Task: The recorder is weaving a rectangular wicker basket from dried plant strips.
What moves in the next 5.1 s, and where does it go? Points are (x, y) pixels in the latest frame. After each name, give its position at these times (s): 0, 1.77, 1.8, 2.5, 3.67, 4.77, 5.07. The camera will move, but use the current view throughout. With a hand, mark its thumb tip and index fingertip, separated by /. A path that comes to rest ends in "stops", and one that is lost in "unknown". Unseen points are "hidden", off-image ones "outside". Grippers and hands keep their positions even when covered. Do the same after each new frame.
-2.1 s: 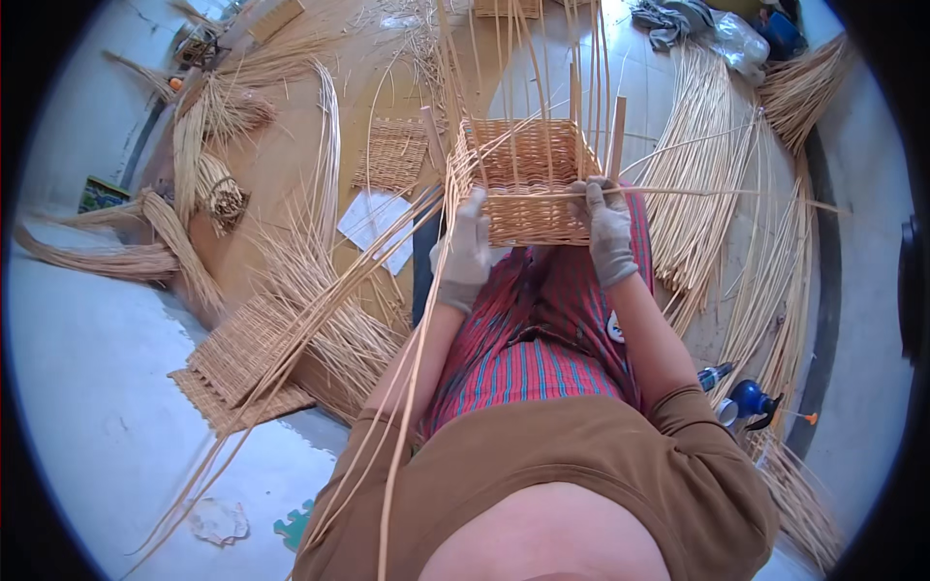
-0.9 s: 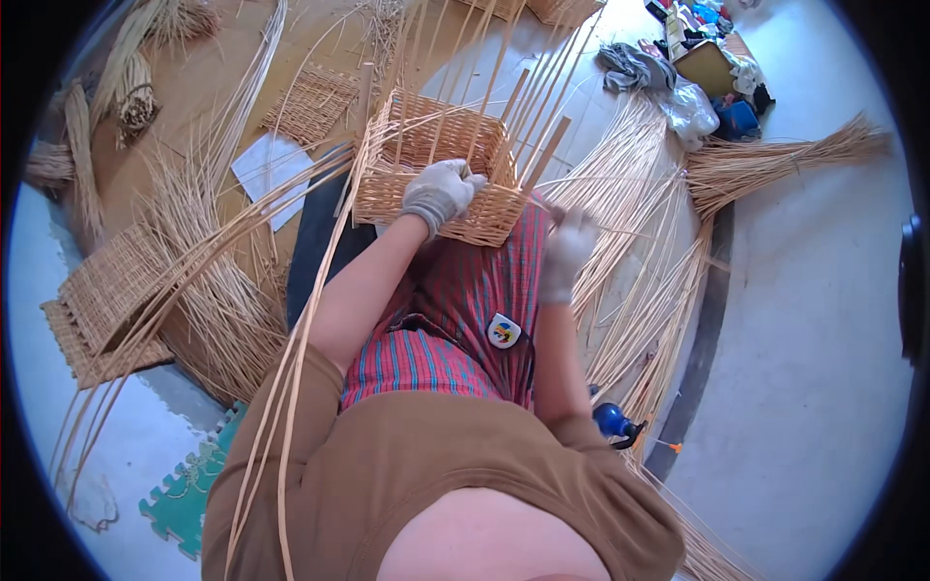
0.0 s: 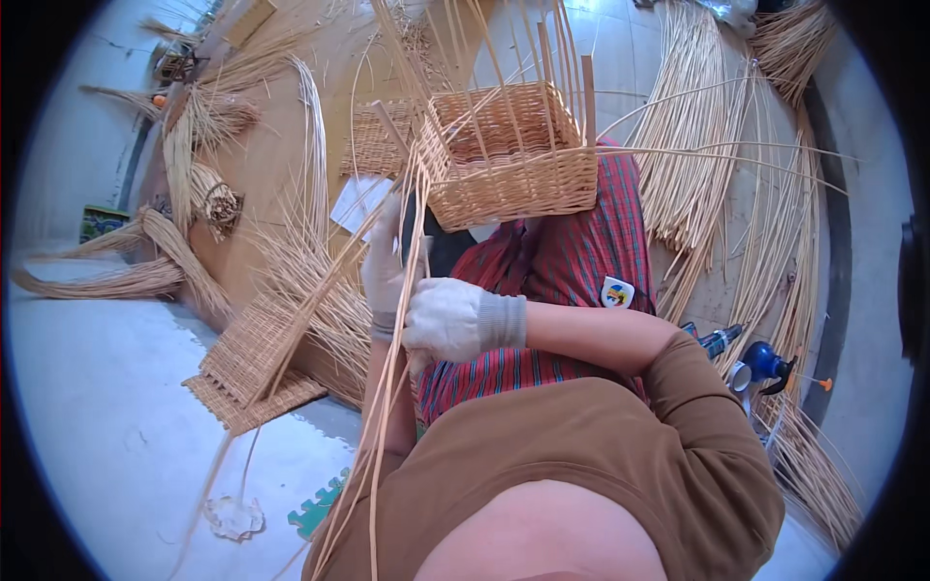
partly woven rectangular wicker basket: (506, 157) (497, 151) (498, 150) (495, 152) (496, 154) (489, 148) (497, 150)
left hand: (418, 229)/(401, 203) (507, 152)/(503, 167) (506, 149)/(502, 167) (556, 171)/(564, 131) (582, 86)/(569, 61) (387, 217)/(400, 205) (461, 180)/(440, 153)
right hand: (418, 359)/(418, 343) (501, 80)/(503, 50) (492, 69)/(496, 35) (662, 94)/(668, 75) (565, 131)/(584, 124) (480, 163)/(465, 148) (538, 136)/(542, 127)

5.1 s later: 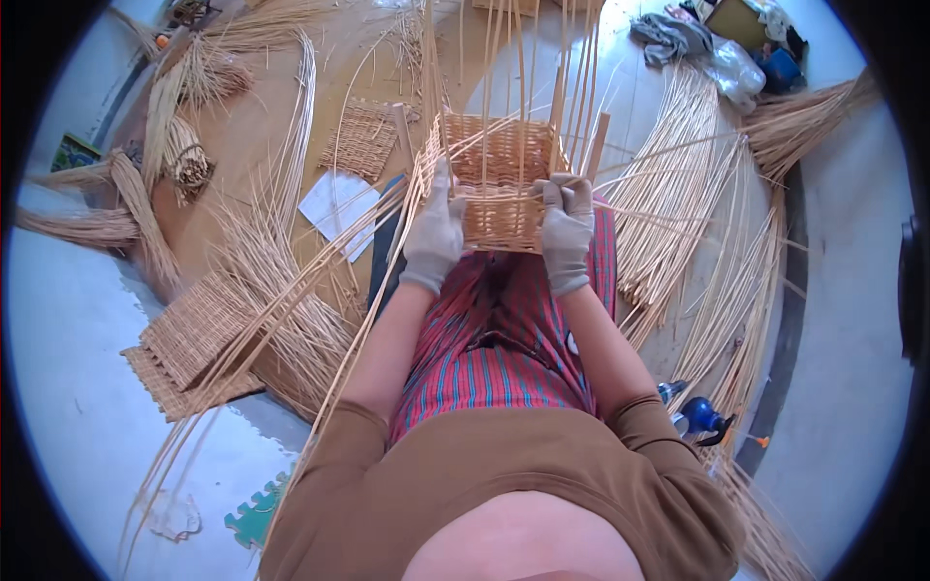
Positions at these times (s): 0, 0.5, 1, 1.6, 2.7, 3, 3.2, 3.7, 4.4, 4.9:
left hand: (455, 204)/(441, 172) (470, 188)/(464, 189) (471, 192)/(465, 181) (475, 177)/(467, 192) (417, 210)/(409, 206) (415, 236)/(410, 211) (426, 220)/(420, 157) (456, 188)/(430, 154) (436, 189)/(408, 163) (499, 183)/(488, 196)
right hand: (542, 179)/(548, 172) (531, 210)/(538, 183) (504, 142)/(506, 130) (486, 87)/(491, 44) (541, 210)/(554, 174) (395, 291)/(399, 276) (427, 305)/(428, 298) (538, 118)/(533, 114) (563, 183)/(566, 174) (520, 131)/(520, 88)

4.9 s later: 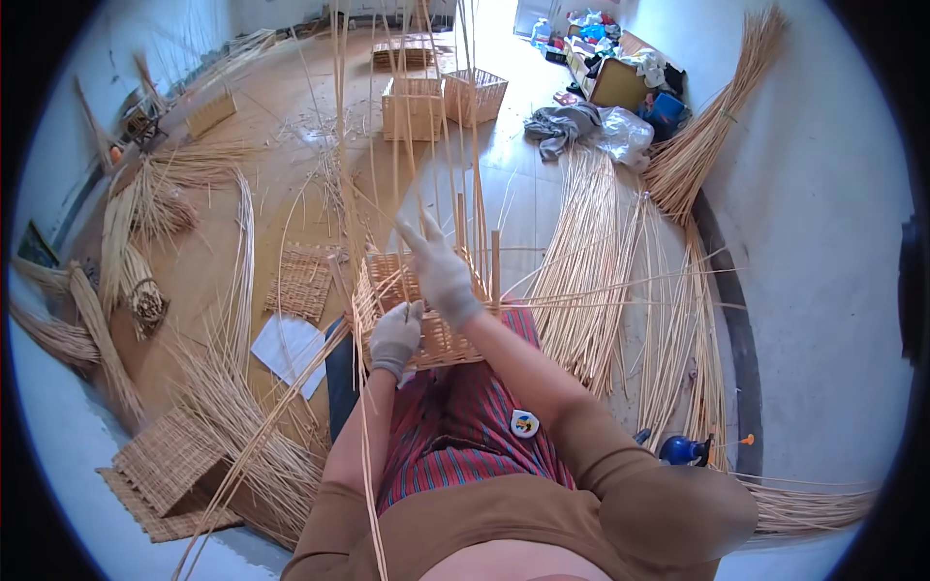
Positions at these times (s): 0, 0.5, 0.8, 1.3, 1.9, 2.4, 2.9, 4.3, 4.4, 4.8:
left hand: (423, 304)/(415, 317) (428, 277)/(402, 277) (470, 328)/(465, 279) (486, 302)/(478, 263) (447, 301)/(443, 283) (480, 309)/(470, 282) (362, 350)/(344, 319) (388, 338)/(398, 311) (400, 335)/(409, 306) (440, 325)/(454, 290)
right hand: (431, 256)/(425, 218) (498, 281)/(495, 276) (489, 238)/(494, 213) (564, 251)/(562, 238) (484, 285)/(489, 266) (483, 281)/(500, 274) (353, 252)/(408, 258) (488, 278)/(486, 271) (493, 280)/(492, 273) (509, 265)/(509, 243)

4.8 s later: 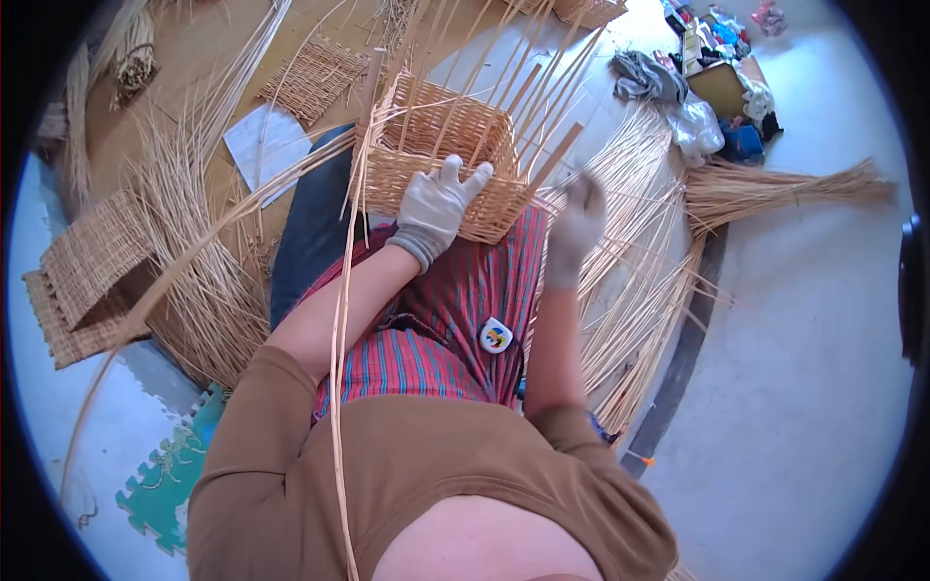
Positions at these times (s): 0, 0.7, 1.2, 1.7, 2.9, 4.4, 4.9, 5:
left hand: (449, 191)/(484, 163) (345, 190)/(347, 171) (371, 175)/(394, 134) (394, 147)/(383, 123) (415, 166)/(417, 144) (476, 192)/(518, 166) (365, 160)/(356, 155) (353, 150)/(352, 139)
right hand: (562, 172)/(573, 150) (329, 242)/(324, 216) (408, 265)/(401, 254) (474, 75)/(469, 62) (437, 164)/(448, 138) (549, 130)/(587, 97) (515, 182)/(522, 163) (401, 214)/(395, 201)

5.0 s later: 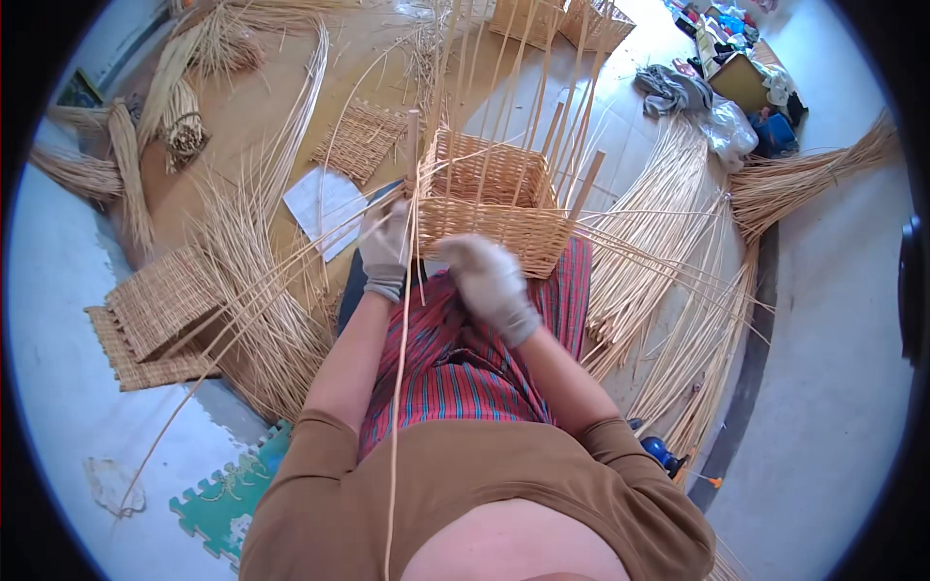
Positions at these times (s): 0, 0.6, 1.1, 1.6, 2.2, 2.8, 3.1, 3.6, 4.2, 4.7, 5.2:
left hand: (401, 204)/(399, 194) (448, 249)/(456, 201) (497, 241)/(510, 195) (499, 229)/(507, 210) (409, 213)/(411, 177) (432, 192)/(404, 166) (430, 213)/(413, 198) (491, 227)/(515, 200) (555, 233)/(568, 191) (498, 206)/(503, 194) (523, 236)/(530, 214)
right hand: (448, 257)/(441, 246) (509, 189)/(506, 179) (571, 192)/(577, 174) (550, 232)/(565, 209) (394, 288)/(398, 274) (513, 180)/(536, 154) (547, 215)/(549, 214) (583, 201)/(589, 188) (648, 211)/(655, 192) (555, 209)/(597, 172) (566, 192)/(592, 181)

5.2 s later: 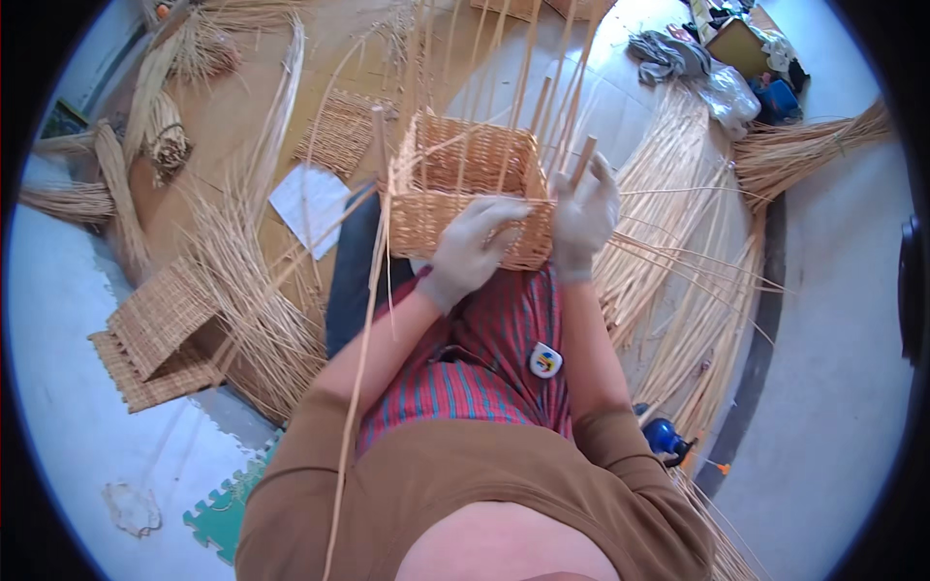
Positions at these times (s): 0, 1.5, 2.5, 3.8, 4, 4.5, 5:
left hand: (510, 227)/(516, 202) (438, 191)/(448, 161) (509, 181)/(496, 190) (393, 204)/(386, 202) (379, 229)/(377, 219) (407, 199)/(404, 171) (407, 203)/(390, 192)
right hand: (556, 176)/(584, 161) (486, 144)/(490, 118) (560, 217)/(560, 189) (475, 211)/(480, 189) (383, 275)/(372, 252) (474, 205)/(476, 182) (534, 213)/(530, 206)

